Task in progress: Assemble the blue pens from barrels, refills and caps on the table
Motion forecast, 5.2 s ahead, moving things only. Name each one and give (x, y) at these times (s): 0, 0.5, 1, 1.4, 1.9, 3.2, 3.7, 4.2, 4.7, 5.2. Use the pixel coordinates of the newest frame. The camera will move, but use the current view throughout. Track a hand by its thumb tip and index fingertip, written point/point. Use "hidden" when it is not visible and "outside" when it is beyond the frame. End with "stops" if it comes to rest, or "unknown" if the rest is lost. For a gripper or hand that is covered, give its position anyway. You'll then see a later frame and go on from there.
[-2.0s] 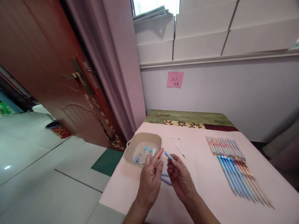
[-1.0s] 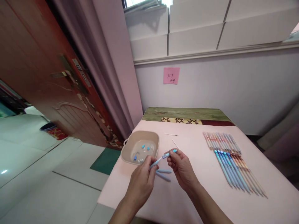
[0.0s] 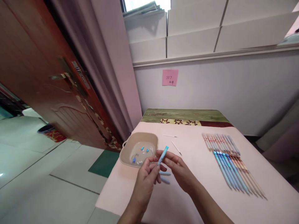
light blue pen barrel with refill: (158, 166) (161, 165) (163, 165) (164, 166) (167, 183) (179, 163) (172, 163) (169, 173) (170, 174) (180, 173)
turquoise upper pen section: (164, 154) (165, 154) (166, 154) (165, 154) (166, 160) (175, 147) (163, 157) (159, 164) (161, 165) (172, 164)
small turquoise pen cap: (142, 148) (142, 148) (142, 148) (142, 148) (142, 148) hidden (150, 152) (150, 157) (155, 158) (166, 156)
left hand: (161, 164)/(161, 161) (164, 164)/(163, 159) (167, 164)/(164, 157) (167, 166)/(164, 158) (169, 170)/(171, 169) (142, 149)/(143, 148) (150, 151)/(150, 149) (148, 156)/(147, 154) (155, 157)/(153, 155) (172, 160)/(162, 149)
right hand: (165, 158)/(159, 155) (165, 160)/(158, 155) (165, 160)/(160, 155) (164, 159)/(160, 160) (166, 166)/(163, 171) (177, 152)/(176, 153) (169, 161)/(167, 162) (166, 172)/(163, 170) (166, 174)/(166, 171) (179, 173)/(178, 173)

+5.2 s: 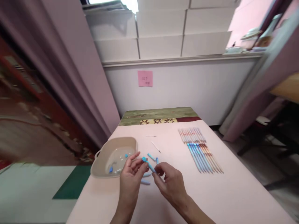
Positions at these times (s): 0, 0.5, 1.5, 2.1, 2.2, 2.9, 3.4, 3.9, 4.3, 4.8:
light blue pen barrel with refill: (156, 174) (195, 156) (196, 166) stops
turquoise upper pen section: (150, 166) (190, 149) (190, 152) stops
small turquoise pen cap: (144, 159) (188, 144) (188, 147) stops
light blue pen barrel: (147, 175) (147, 175) (147, 175) (147, 175) (147, 176) (143, 177) (141, 179) (144, 165) (148, 144) (153, 141)
light blue pen barrel: (145, 183) (145, 183) (145, 183) (145, 183) (147, 183) (143, 181) (139, 182) (145, 170) (149, 169) (149, 169)
white pen refill: (149, 136) (149, 136) (155, 141) (157, 147) (157, 146) (152, 154) stops
white pen refill: (156, 147) (156, 147) (156, 147) (156, 147) (157, 148) (148, 155) stops
left hand: (148, 163)/(139, 154) (151, 176)/(150, 174) (118, 176)/(119, 174) (136, 188)/(143, 174) (136, 189)/(143, 174) (130, 188)/(133, 189) (103, 168)/(104, 168) (107, 163)/(112, 161) (111, 160)/(113, 159) (115, 171)/(119, 169)
right hand: (156, 174)/(156, 174) (194, 155)/(194, 156) (160, 142)/(161, 144) (164, 146)/(164, 148) (164, 147)/(164, 148) (152, 165)/(151, 165) (148, 181)/(146, 178) (151, 169)/(149, 170) (148, 147)/(149, 147) (154, 144)/(155, 143)

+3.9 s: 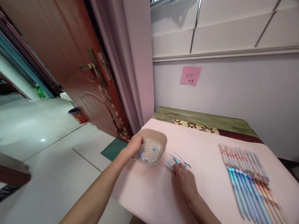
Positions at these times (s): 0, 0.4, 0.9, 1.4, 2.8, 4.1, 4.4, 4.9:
light blue pen barrel: (171, 164) (181, 145) (188, 144) (185, 143) (181, 147) (181, 149) (188, 152) (198, 153)
left hand: (139, 146)/(143, 146) (142, 144)/(144, 145) (144, 155)/(147, 155) (146, 146)/(149, 146) (173, 142)/(173, 141) (177, 146)/(175, 143) (182, 154)/(183, 153) (182, 163)/(186, 164)
right hand: (177, 171)/(174, 170) (180, 148)/(179, 148) (187, 147)/(187, 146) (184, 147)/(185, 146) (182, 150)/(179, 148) (183, 150)/(182, 151) (186, 151)/(186, 151) (193, 152)/(190, 153)

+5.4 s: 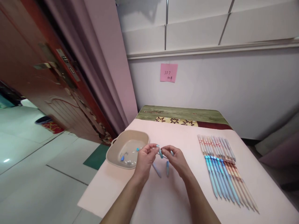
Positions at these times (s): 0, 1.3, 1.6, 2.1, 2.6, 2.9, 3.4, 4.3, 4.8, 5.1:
light blue pen barrel: (171, 152) (167, 157) (166, 156) (168, 156) (169, 151) (175, 150) (165, 157) (166, 157) (166, 157) (171, 155)
turquoise upper pen section: (160, 152) (157, 150) (155, 151) (157, 151) (163, 152) (169, 150) (154, 153) (155, 150) (153, 152) (151, 149)
left hand: (160, 149)/(159, 148) (148, 144)/(146, 141) (153, 145)/(149, 139) (155, 147)/(153, 140) (158, 152)/(160, 151) (158, 152)/(160, 150) (150, 145)/(151, 143) (153, 149)/(156, 146) (155, 150)/(151, 150) (153, 148)/(150, 146)
right hand: (163, 150)/(162, 152) (158, 153)/(156, 154) (156, 154)/(154, 156) (157, 153)/(156, 154) (164, 149)/(158, 148) (170, 146)/(163, 144) (155, 156)/(157, 160) (155, 154)/(153, 156) (155, 156)/(154, 156) (160, 151)/(163, 158)

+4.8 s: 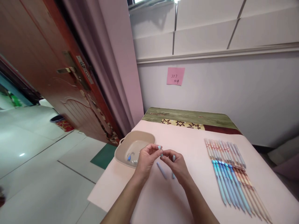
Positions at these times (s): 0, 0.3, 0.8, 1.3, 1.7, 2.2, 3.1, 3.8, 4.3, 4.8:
left hand: (163, 150)/(159, 149) (161, 148)/(158, 146) (162, 148)/(160, 147) (138, 142)/(138, 142) (127, 153)/(129, 153) unknown
right hand: (163, 156)/(161, 156) (168, 152)/(171, 159) (166, 153)/(169, 158) (163, 155)/(164, 154) (161, 155)/(162, 155) (160, 155)/(160, 154) (164, 155)/(162, 154) (163, 156)/(162, 154) (162, 156)/(162, 154) (161, 156)/(162, 155)

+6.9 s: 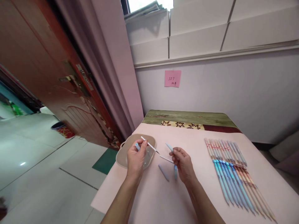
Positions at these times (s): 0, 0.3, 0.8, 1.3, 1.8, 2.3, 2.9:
light blue pen barrel: (171, 149) (161, 153) (160, 154) (162, 154) (165, 152) (173, 151) (171, 152)
turquoise upper pen section: (138, 147) (135, 144) (135, 143) (139, 144) (147, 145) (155, 153) (157, 154)
white pen refill: (150, 145) (147, 141) (147, 141) (150, 141) (158, 144) (163, 153) (162, 153)
left hand: (147, 141)/(146, 144) (145, 137)/(143, 140) (144, 137)/(143, 140) (149, 138)/(149, 141) (151, 145)/(150, 145) (154, 154)/(151, 153) (154, 153)/(152, 152)
right hand: (173, 150)/(173, 152) (164, 156)/(162, 154) (163, 157)/(161, 155) (164, 156)/(162, 154) (166, 154)/(166, 153) (175, 149)/(174, 148) (171, 151)/(171, 150)

